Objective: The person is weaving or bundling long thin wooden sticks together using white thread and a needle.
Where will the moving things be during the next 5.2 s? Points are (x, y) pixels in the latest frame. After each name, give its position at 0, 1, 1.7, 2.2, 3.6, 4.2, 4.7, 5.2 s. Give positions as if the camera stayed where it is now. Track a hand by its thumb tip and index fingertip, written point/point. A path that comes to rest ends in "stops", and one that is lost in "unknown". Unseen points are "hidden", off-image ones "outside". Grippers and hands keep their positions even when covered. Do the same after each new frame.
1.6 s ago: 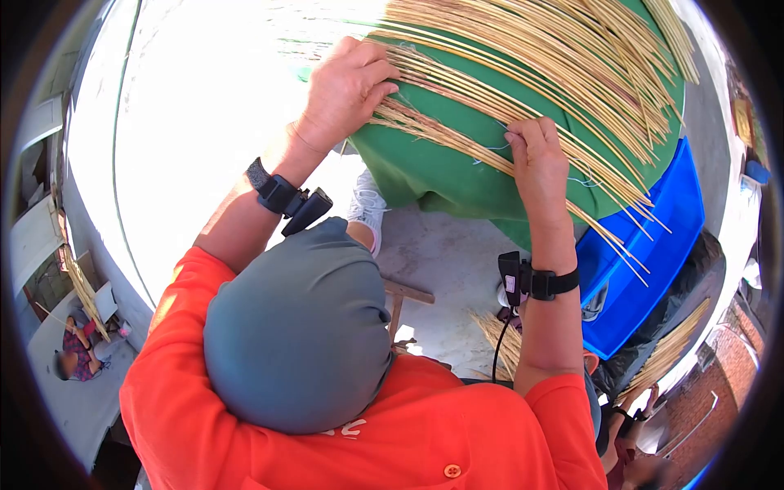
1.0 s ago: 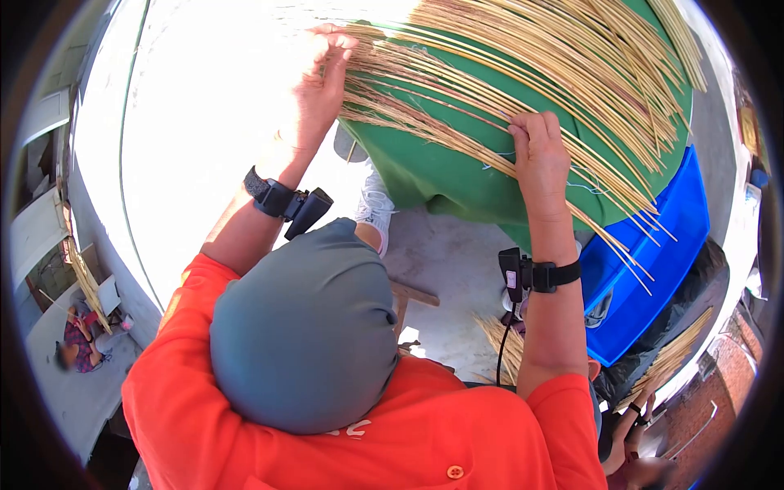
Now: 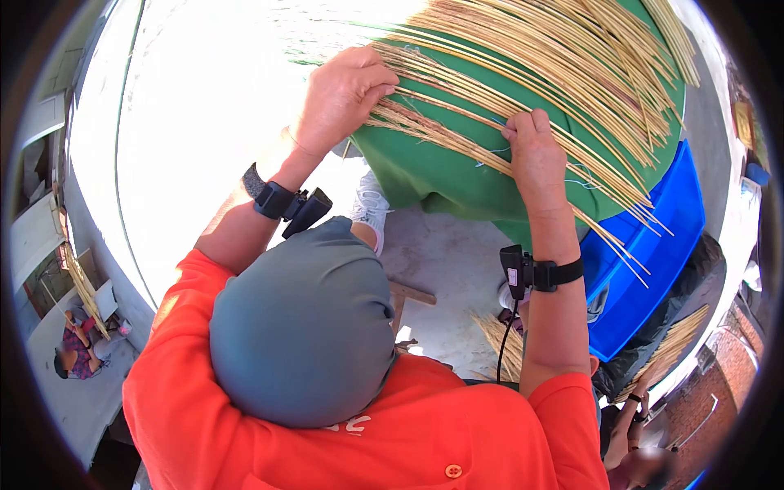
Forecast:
needle with white thread: (508, 131) (546, 144) (553, 145) (591, 158) (543, 149) (534, 153) (510, 157) (514, 131)
pair of thin straw sticks: (466, 111) (485, 116) (489, 120) (511, 137) (529, 130) (537, 124) (536, 114) (533, 108)
left hand: (385, 79)/(393, 71) (404, 85)/(408, 77) (440, 97)/(446, 94) (434, 89)/(449, 84) (520, 91)/(515, 107) (520, 119)/(514, 119) (513, 110)/(508, 112) (506, 101)/(507, 108)
right hand: (510, 127)/(514, 127) (547, 139)/(551, 140) (554, 141)/(557, 140) (591, 148)/(595, 154) (561, 127)/(551, 137) (546, 135)/(539, 138) (517, 141)/(509, 141) (513, 142)/(504, 139)

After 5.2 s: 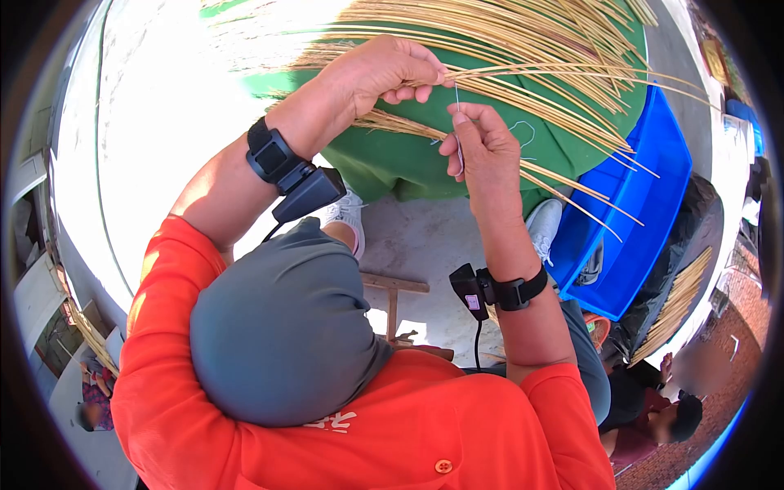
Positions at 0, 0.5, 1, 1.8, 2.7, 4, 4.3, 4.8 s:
pair of thin straw sticks: (472, 73) (471, 76) (470, 81) (469, 86) (481, 99) (432, 129) (422, 131) (425, 136)
left hand: (442, 73)/(445, 79) (447, 77)/(446, 81) (448, 80)/(449, 84) (448, 82)/(450, 90) (454, 95)/(455, 99) (393, 111)/(393, 108) (383, 113)/(383, 115) (394, 126)/(392, 120)

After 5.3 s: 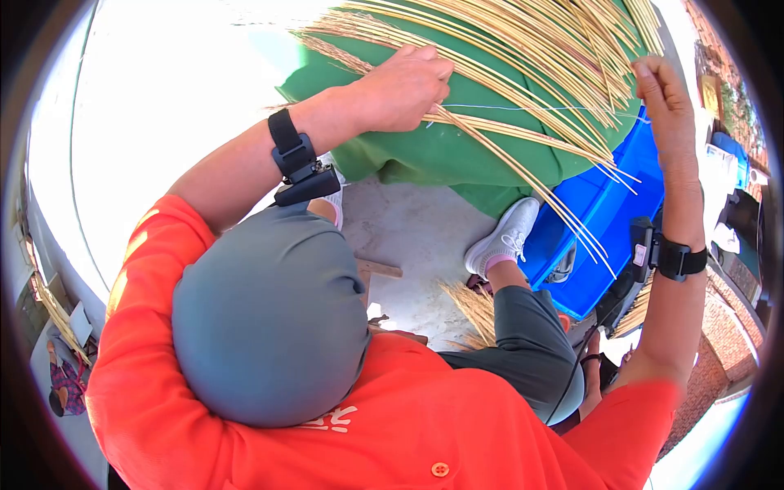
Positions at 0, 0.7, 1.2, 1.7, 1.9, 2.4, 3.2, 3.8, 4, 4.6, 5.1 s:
needle with white thread: (639, 69) (521, 137) (615, 100) hidden (647, 264) (504, 147) (494, 129) (589, 118) (690, 186) hidden (645, 262)
left hand: (432, 105)/(425, 101) (420, 94)/(431, 81) (411, 127)/(444, 100) (411, 48)/(418, 42) (413, 52)/(420, 45) (426, 115)/(454, 100) (397, 106)/(428, 89) (397, 126)/(435, 104) (398, 130)/(437, 102) unknown
right hand: (637, 65)/(631, 65) (505, 162)/(521, 148) (622, 101)/(613, 95) unknown

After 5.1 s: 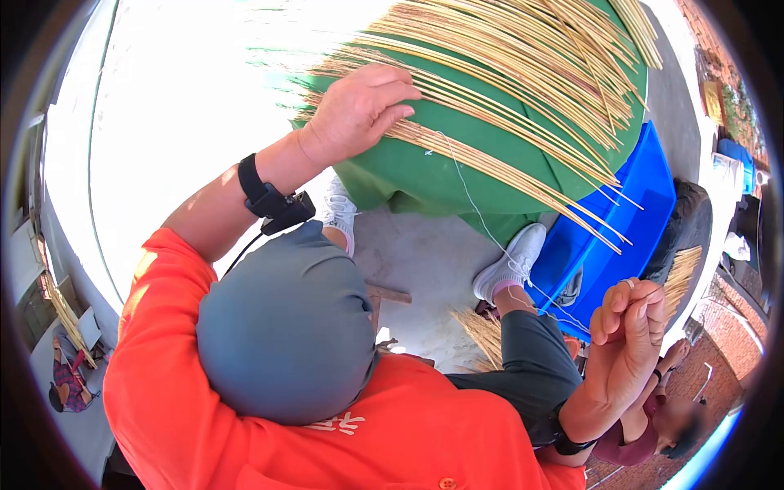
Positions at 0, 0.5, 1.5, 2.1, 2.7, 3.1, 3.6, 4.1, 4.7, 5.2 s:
needle with white thread: (635, 294) (624, 288) (612, 283) (611, 284) (625, 250) (591, 233) (586, 230) (588, 226) (526, 236) (523, 220)
pair of thin straw sticks: (466, 105) (466, 105) (471, 106) (476, 106) (599, 194) (565, 224) (562, 222) (565, 110) (544, 196) (547, 200)
left hand: (406, 111)/(416, 93) (383, 74)/(385, 72) (426, 85)/(423, 80) (426, 83)/(424, 82) (539, 147)/(536, 144) (553, 214)/(541, 218) (551, 211)/(543, 220) (536, 113)/(534, 115) (519, 186)/(513, 192) (527, 194)/(520, 198)
right hand: (643, 298)/(635, 288) (632, 294)/(624, 285) (623, 288)/(613, 282) (623, 289)/(612, 281) (621, 250)/(613, 250) (591, 233)/(587, 219) (590, 229)/(584, 219) (582, 231)/(579, 224) (523, 232)/(516, 231) (520, 238)/(513, 229)

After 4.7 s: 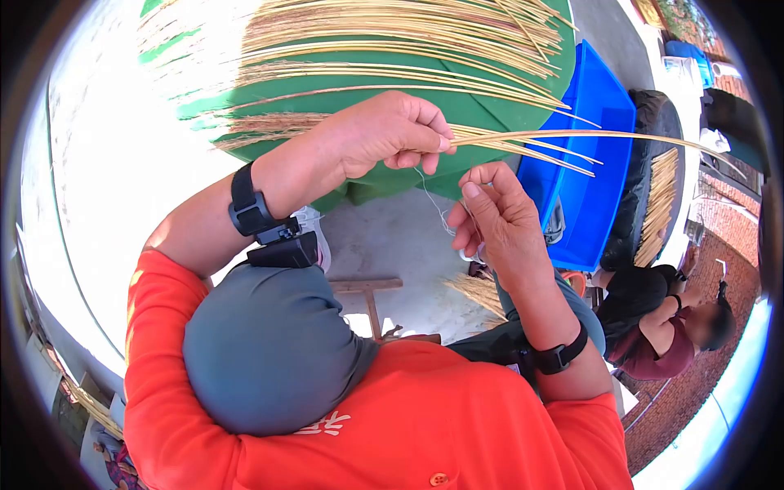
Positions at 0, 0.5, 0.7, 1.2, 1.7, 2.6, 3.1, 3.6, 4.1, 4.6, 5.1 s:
needle with white thread: (474, 184) (466, 169) (466, 168) (465, 167) (471, 169) (477, 172) (482, 174) (471, 126) (501, 165) (697, 189) (708, 205)
pair of thin straw sticks: (480, 138) (483, 142) (483, 141) (482, 143) (487, 148) (491, 166) (500, 173) (492, 133) (508, 173) (409, 94) (386, 105)
left hand: (450, 138)/(448, 145) (460, 143)/(456, 149) (457, 142)/(455, 147) (456, 140)/(457, 147) (464, 146)/(462, 152) (467, 161)/(468, 167) (468, 166)/(478, 164) (455, 121)/(458, 119) (470, 162)/(470, 156) (382, 84)/(378, 80) (350, 97)/(346, 97)
right hand: (469, 182)/(463, 183) (469, 188)/(460, 182) (468, 186)/(459, 180) (467, 187)/(459, 181) (467, 183)/(464, 181) (480, 174)/(470, 173) (480, 176)/(476, 180) (493, 181)/(499, 162) (509, 163)/(521, 162) (720, 190)/(715, 192) (728, 218)/(731, 221)

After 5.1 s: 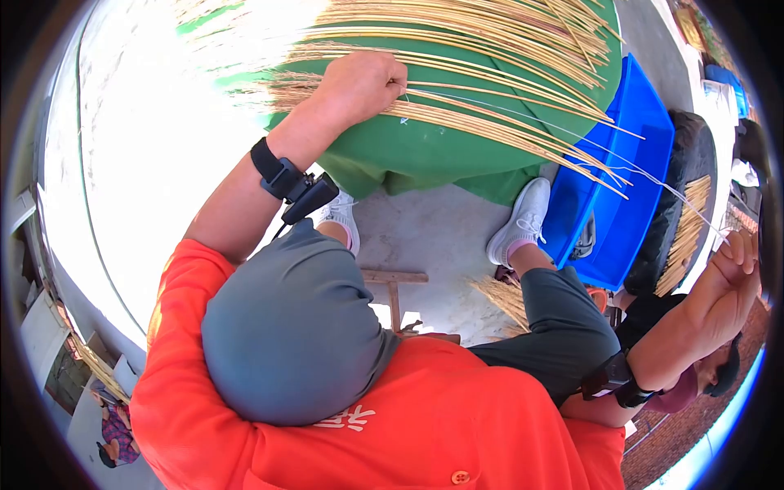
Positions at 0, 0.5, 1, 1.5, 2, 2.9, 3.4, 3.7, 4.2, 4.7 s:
needle with white thread: (740, 243) (735, 240) (729, 235) hidden hidden (739, 167) (700, 232) (695, 238) (686, 231) (675, 222)
pair of thin straw sticks: (435, 97) (434, 103) (434, 101) (432, 109) (435, 117) hidden hidden hidden hidden hidden
left hand: (398, 84)/(394, 84) (396, 87)/(393, 89) (392, 88)/(393, 89) (390, 94)/(392, 94) (392, 102)/(397, 103) (389, 117)/(410, 89) (391, 165)/(412, 114) (390, 132)/(408, 95) (349, 62)/(348, 60) (315, 82)/(308, 73)
right hand: (756, 260)/(758, 262) (752, 248)/(748, 246) (744, 237)/(737, 229) unknown

